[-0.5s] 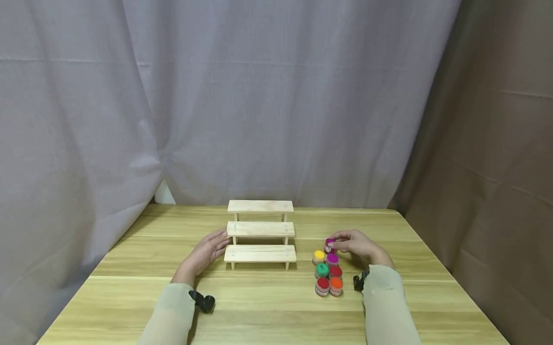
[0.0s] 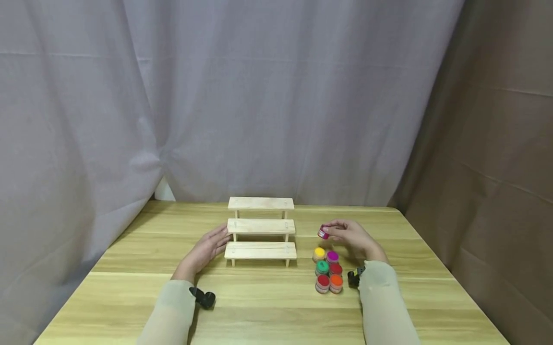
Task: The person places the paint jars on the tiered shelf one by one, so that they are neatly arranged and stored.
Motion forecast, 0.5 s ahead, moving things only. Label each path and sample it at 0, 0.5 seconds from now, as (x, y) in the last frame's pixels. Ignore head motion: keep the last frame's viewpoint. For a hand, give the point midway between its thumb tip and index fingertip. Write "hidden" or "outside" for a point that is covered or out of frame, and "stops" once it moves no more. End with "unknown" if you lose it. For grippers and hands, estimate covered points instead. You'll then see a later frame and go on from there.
dark magenta paint jar: (324, 233) (315, 222)
right hand: (334, 228) (325, 217)

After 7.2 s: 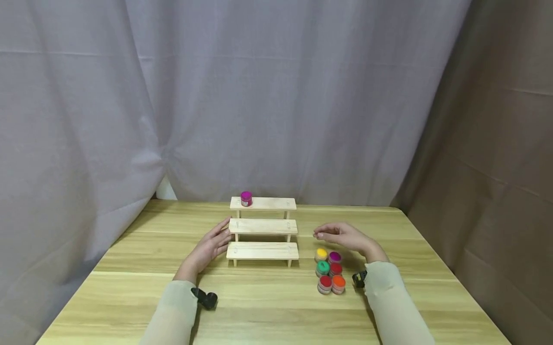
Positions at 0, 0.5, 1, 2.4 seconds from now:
yellow paint jar: (321, 255) (321, 255) (321, 254) (317, 239)
right hand: (326, 233) (328, 249) (329, 253) (326, 234)

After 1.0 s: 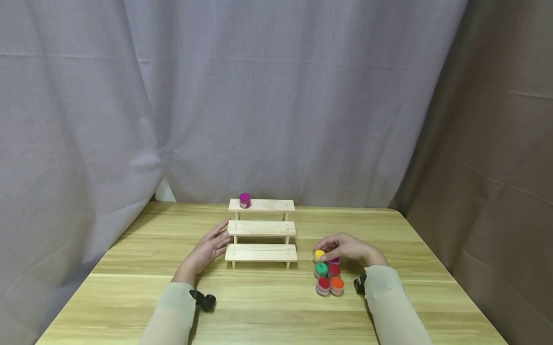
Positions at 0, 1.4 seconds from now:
yellow paint jar: (320, 256) (316, 241)
right hand: (327, 254) (324, 236)

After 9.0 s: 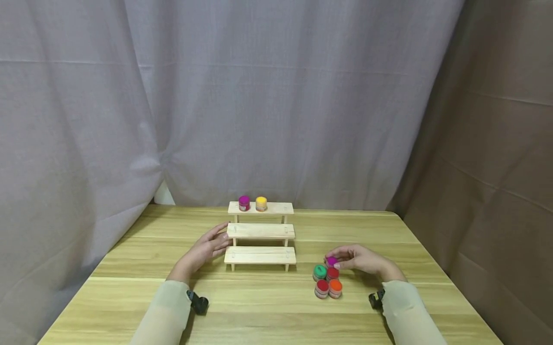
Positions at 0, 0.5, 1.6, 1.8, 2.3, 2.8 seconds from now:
purple-lidded paint jar: (332, 262) (331, 262) (329, 243) (327, 238) (320, 228) (312, 219)
right hand: (339, 260) (339, 260) (338, 239) (335, 234) (328, 225) (320, 215)

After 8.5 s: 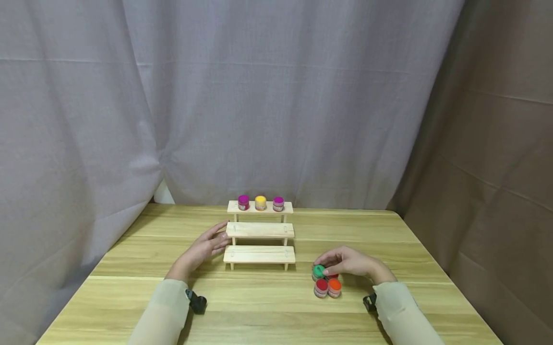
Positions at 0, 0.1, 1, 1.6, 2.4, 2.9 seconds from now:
green paint jar: (319, 272) (319, 272) (319, 272) (319, 269) (308, 245) (298, 236)
right hand: (328, 267) (327, 268) (326, 268) (327, 265) (316, 242) (307, 233)

